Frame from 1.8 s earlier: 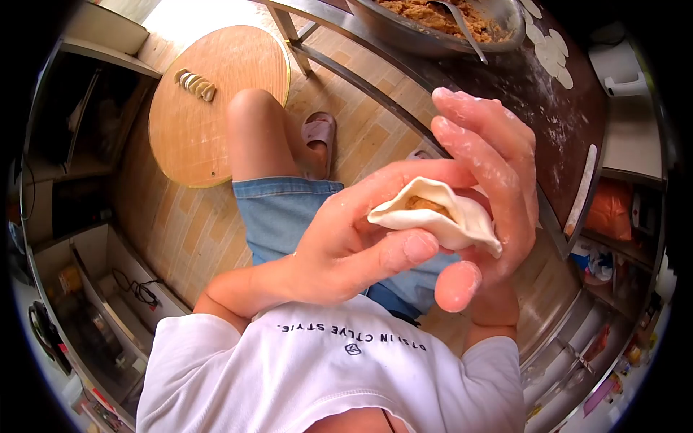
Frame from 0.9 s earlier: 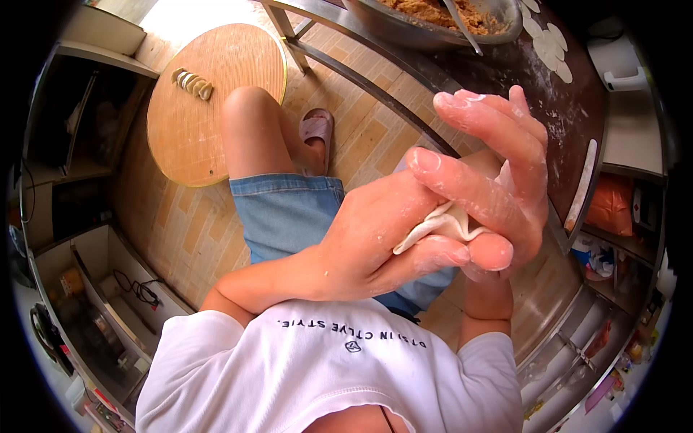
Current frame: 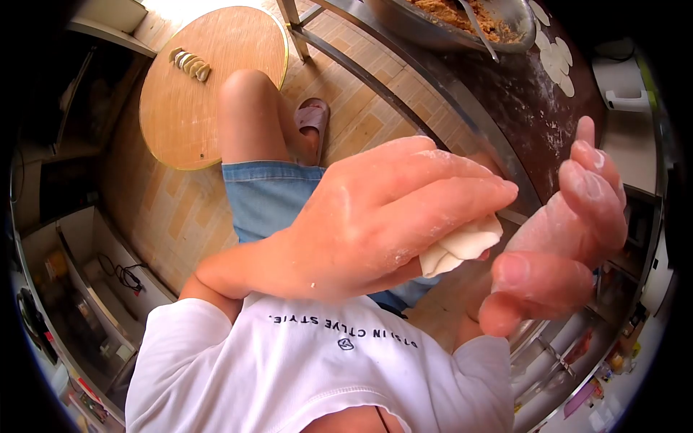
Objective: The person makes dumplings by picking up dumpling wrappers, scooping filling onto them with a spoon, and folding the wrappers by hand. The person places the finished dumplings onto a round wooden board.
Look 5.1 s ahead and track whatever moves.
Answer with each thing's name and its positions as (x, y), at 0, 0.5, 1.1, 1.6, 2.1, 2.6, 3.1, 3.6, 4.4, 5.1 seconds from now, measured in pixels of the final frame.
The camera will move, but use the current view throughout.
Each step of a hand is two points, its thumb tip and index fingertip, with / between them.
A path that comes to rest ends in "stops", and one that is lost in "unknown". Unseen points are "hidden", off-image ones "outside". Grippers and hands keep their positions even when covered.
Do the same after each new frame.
white folded dumpling: (460, 246) (454, 229) (438, 217) (444, 175) (461, 208) (457, 211) (454, 205) (475, 193) (494, 214) hidden
left hand: (463, 245)/(502, 192) (472, 238)/(493, 176) (434, 224)/(471, 161) (420, 188)/(451, 127) (454, 206)/(465, 203) (464, 215)/(459, 207) (474, 213)/(466, 197) (477, 205)/(471, 203) (501, 227)/(495, 203) (498, 222)/(494, 215)
right hand: (486, 341)/(516, 244) (465, 256)/(510, 208) (450, 214)/(486, 189) (456, 308)/(518, 101) (501, 253)/(435, 148) (497, 256)/(427, 145) (508, 274)/(436, 129) (520, 269)/(448, 117) (509, 303)/(467, 120) (492, 289)/(467, 119)

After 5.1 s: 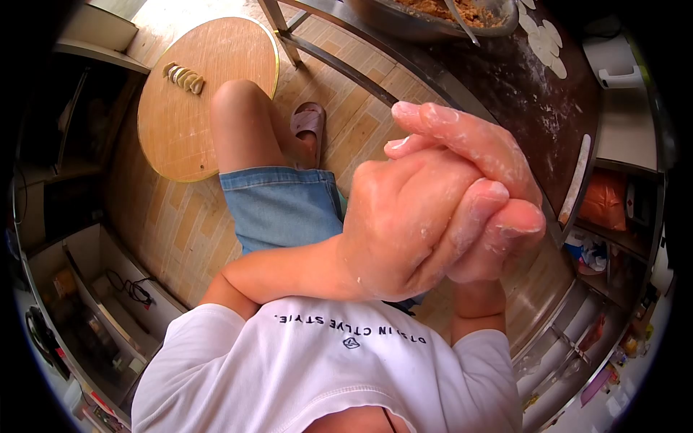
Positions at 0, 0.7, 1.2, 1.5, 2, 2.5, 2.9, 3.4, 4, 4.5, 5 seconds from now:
white folded dumpling: hidden hidden hidden (432, 121) (420, 107) (420, 143) (423, 156) (283, 15) outside outside outside
left hand: (482, 201)/(480, 196) (496, 195)/(468, 185) (488, 196)/(477, 179) (437, 90)/(440, 119) (420, 124)/(436, 74) (413, 162)/outside (435, 179)/outside (292, 29)/(295, 3) (289, 2)/outside outside outside
right hand: (479, 271)/(442, 101) (463, 240)/(439, 86) (444, 214)/(434, 72) (459, 100)/(416, 47) (409, 136)/(444, 18) (412, 143)/(465, 98) (432, 134)/(459, 134) (414, 130)/(426, 82) outside (345, 103)/(342, 96) (368, 107)/(363, 105)

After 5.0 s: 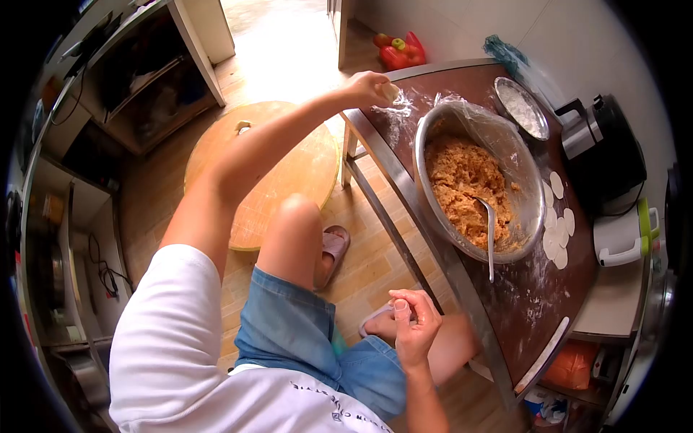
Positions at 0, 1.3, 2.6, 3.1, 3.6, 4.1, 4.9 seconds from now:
white folded dumpling: (388, 92) (410, 356) (256, 203) (267, 168) stops
left hand: (387, 104)/(389, 88) (418, 356)/(427, 359) (270, 213)/(271, 196) (270, 171)/(263, 166) (264, 169)/(263, 165) (253, 161)/(252, 159) (258, 143)/(259, 134)
right hand: (399, 299)/(395, 293) (418, 363)/(406, 322) (375, 323)/(410, 262) (354, 280)/(371, 256) (352, 275)/(367, 256) (353, 278)/(366, 260) (459, 328)/(457, 319)

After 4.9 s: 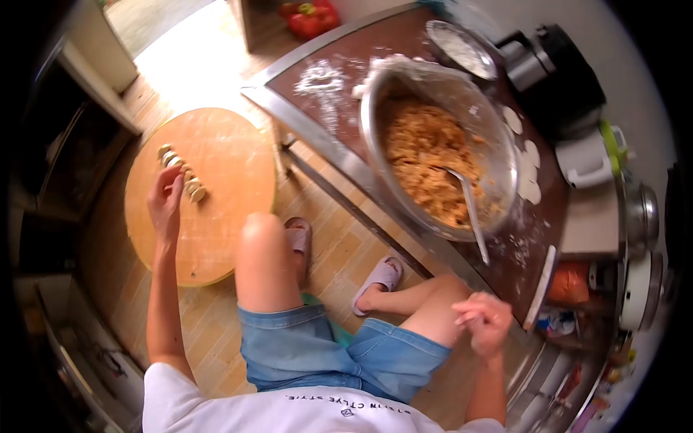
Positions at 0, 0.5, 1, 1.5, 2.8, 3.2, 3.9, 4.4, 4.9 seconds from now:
round dumpling wrapper: (524, 183) (524, 183) (526, 183) (451, 312) (386, 293) (439, 279) (424, 285) (389, 281) (374, 270)
metal spoon: (470, 207) (470, 207) (470, 207) (470, 207) (478, 196) (467, 245) (487, 264) (492, 190) (439, 194)
left hand: (181, 177)/(179, 166) (387, 298)/(392, 270) (395, 301)/(399, 280) (445, 306)/(457, 292) (376, 281)/(392, 269) (408, 269)/(447, 250) (404, 277)/(437, 257) (374, 269)/(392, 257) (366, 255)/(381, 245)
right hand: (465, 318)/(458, 304) (534, 173)/(533, 170) (532, 171)/(533, 170) (491, 291)/(499, 278) (525, 182)/(501, 189) (531, 272)/(502, 259) (563, 285)/(530, 277) (552, 211)/(522, 201) (472, 209)/(458, 197)

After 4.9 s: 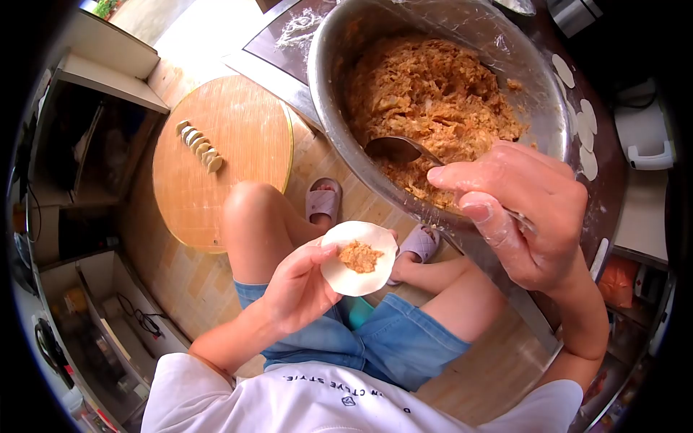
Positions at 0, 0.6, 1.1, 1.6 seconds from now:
round dumpling wrapper: (358, 258) (387, 319) (364, 363) (356, 353)
metal spoon: (435, 161) (483, 308) (465, 349) (492, 350)
left hand: (335, 242)/(370, 225) (324, 294)/(399, 277) (306, 336)/(381, 334) (301, 326)/(375, 321)
right hand: (468, 198)/(451, 172) outside/(513, 405) outside/(500, 409) outside/(513, 415)

